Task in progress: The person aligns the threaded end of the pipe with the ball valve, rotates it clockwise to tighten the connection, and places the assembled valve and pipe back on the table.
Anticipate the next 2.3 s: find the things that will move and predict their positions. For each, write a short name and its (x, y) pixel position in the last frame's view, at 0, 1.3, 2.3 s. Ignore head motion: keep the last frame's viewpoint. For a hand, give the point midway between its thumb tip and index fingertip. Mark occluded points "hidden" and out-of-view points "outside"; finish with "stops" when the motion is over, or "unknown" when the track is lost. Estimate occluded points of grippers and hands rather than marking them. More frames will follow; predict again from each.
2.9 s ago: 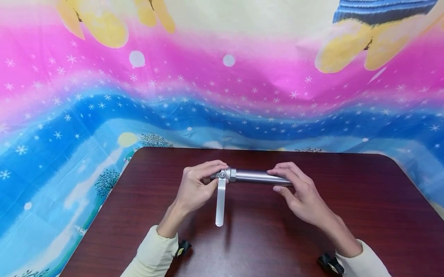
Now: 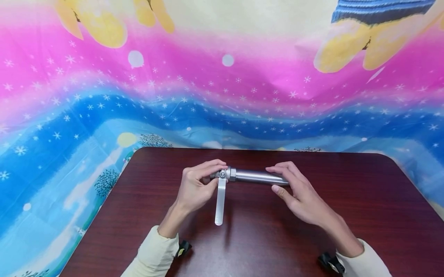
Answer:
metal ball valve with lever handle: (222, 175) (219, 184) (219, 196)
threaded steel pipe: (263, 178) (258, 186) (256, 199)
left hand: (225, 173) (223, 182) (222, 195)
right hand: (272, 179) (268, 188) (264, 201)

